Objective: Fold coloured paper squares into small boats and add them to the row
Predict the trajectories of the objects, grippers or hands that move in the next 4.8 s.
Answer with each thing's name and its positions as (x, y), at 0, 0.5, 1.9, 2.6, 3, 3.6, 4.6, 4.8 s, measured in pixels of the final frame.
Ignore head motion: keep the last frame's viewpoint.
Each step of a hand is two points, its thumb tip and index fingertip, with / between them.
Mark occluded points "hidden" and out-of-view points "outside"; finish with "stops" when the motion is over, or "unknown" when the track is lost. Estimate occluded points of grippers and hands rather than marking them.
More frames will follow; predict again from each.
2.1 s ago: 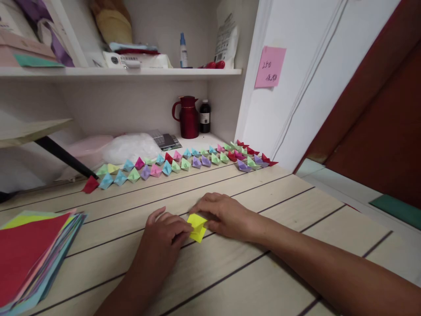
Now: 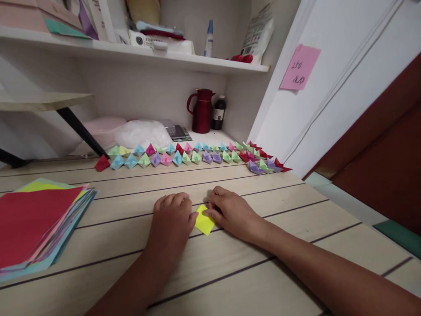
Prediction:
yellow folded paper: (205, 221) (205, 220) (204, 222) (209, 221) (205, 212) (207, 215) (199, 197) (205, 202)
left hand: (191, 212)/(191, 216) (192, 213)/(199, 210) (194, 217)/(196, 218) (200, 217)/(203, 226) (199, 212)/(199, 202) (202, 213)/(200, 222) (199, 206)/(199, 210) (199, 210)/(197, 217)
right hand: (206, 211)/(211, 212) (213, 211)/(207, 203) (204, 219)/(201, 206) (209, 229)/(206, 210) (205, 217)/(206, 208) (208, 208)/(209, 208) (205, 201)/(210, 207) (204, 210)/(208, 200)

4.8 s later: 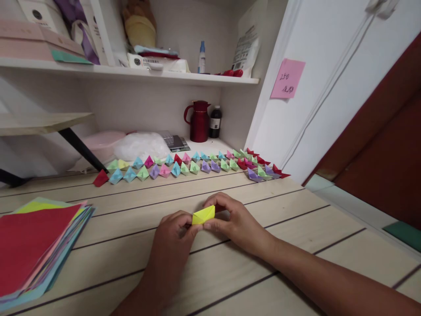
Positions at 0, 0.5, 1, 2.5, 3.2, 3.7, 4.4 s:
yellow folded paper: (204, 215) (203, 225) stops
left hand: (198, 224)/(197, 232) (191, 227)/(197, 231) (192, 235)/(204, 226) (189, 223)/(189, 227) (190, 226)/(200, 220) (192, 226)/(202, 221) (190, 227)/(203, 222)
right hand: (203, 225)/(207, 213) (209, 225)/(207, 227) (212, 229)/(208, 231) (208, 221)/(197, 216) (208, 227)/(200, 222) (213, 222)/(203, 221) (207, 232)/(199, 223)

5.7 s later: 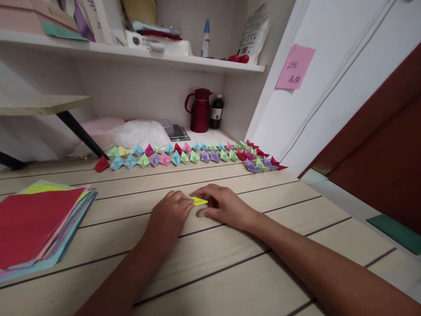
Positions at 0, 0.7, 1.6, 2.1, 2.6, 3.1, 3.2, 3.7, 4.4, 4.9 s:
yellow folded paper: (199, 201) (201, 183) (204, 192) (204, 192) (197, 197) (205, 204) (206, 206) (209, 211) (207, 207) (206, 208)
left hand: (191, 205)/(194, 207) (205, 204)/(197, 188) (200, 201)/(197, 200) (202, 199)/(200, 204) (192, 198)/(192, 209) (201, 202)/(201, 210) (203, 203)/(202, 210) (205, 205)/(205, 210) (203, 203)/(201, 214) (202, 203)/(204, 212)
right hand: (200, 210)/(194, 198) (205, 191)/(207, 194) (199, 206)/(195, 210) (199, 205)/(195, 213) (209, 194)/(200, 197) (213, 207)/(199, 189) (212, 210)/(198, 192) (211, 203)/(202, 201) (212, 210)/(200, 198) (212, 214)/(198, 198)

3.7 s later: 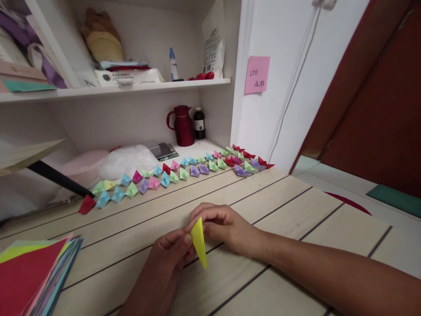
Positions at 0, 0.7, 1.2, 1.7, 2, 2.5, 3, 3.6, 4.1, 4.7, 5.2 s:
yellow folded paper: (199, 241) (196, 235) (196, 236) (196, 239) (200, 230) (197, 232) (201, 228) (195, 244) (199, 242) (192, 236) (190, 238)
left hand: (194, 233)/(196, 238) (193, 231)/(193, 244) (191, 231)/(195, 241) (191, 232)/(198, 239) (196, 236)/(199, 239) (192, 233)/(196, 239) (197, 232)/(208, 236) (184, 229)/(197, 223) (193, 234)/(192, 220) (187, 229)/(186, 221) (187, 228)/(187, 223)
right hand: (198, 231)/(189, 232) (200, 239)/(186, 228) (201, 244)/(185, 229) (206, 243)/(184, 231) (206, 235)/(189, 225) (194, 238)/(192, 233) (205, 226)/(197, 223) (206, 236)/(189, 240) (201, 234)/(192, 233) (196, 218)/(194, 233) (193, 226)/(198, 233)

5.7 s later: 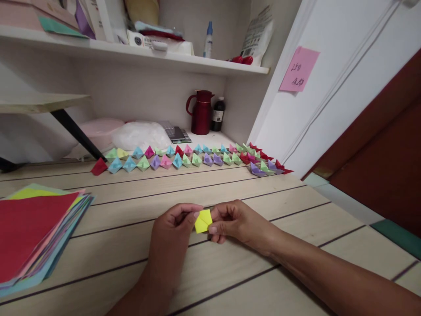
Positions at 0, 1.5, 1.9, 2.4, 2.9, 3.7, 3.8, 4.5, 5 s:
yellow folded paper: (203, 221) (212, 209) (207, 207) (205, 212) (205, 216) (204, 206) (202, 208) (204, 211) (213, 194)
left hand: (201, 212)/(201, 210) (199, 213)/(208, 212) (197, 203)/(200, 204) (201, 208)/(204, 218) (202, 212)/(203, 216) (201, 208)/(204, 223) (200, 210)/(203, 220) (200, 213)/(202, 214) (199, 210)/(197, 211)
right hand: (207, 232)/(208, 229) (212, 201)/(203, 221) (213, 204)/(200, 225) (204, 233)/(207, 228) (205, 222)/(210, 227) (204, 214)/(203, 229) (203, 215)/(202, 230) (208, 216)/(206, 207) (217, 193)/(216, 199)

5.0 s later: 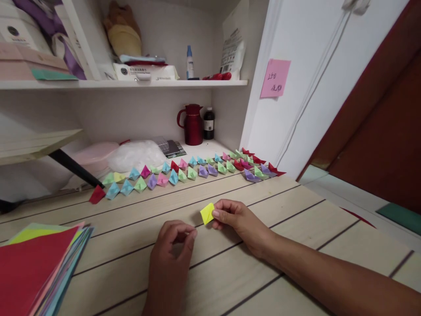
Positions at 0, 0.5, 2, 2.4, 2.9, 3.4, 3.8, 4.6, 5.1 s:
yellow folded paper: (208, 213) (205, 219) (198, 234) (198, 234) (200, 228) (203, 229) (205, 230) (211, 235) (217, 240)
left hand: (196, 232)/(195, 232) (197, 233)/(200, 229) (182, 223)/(190, 221) (180, 230)/(185, 229) (192, 235)/(197, 233) (199, 233)/(197, 236) (197, 233)/(199, 234) (196, 245)/(202, 234) (201, 245)/(206, 235)
right hand: (211, 213)/(212, 217) (210, 216)/(210, 222) (201, 209)/(200, 216) (205, 235)/(206, 216) (202, 232)/(204, 229) (200, 235)/(196, 235) (196, 241)/(190, 230) (215, 247)/(203, 229) (205, 229)/(207, 233)

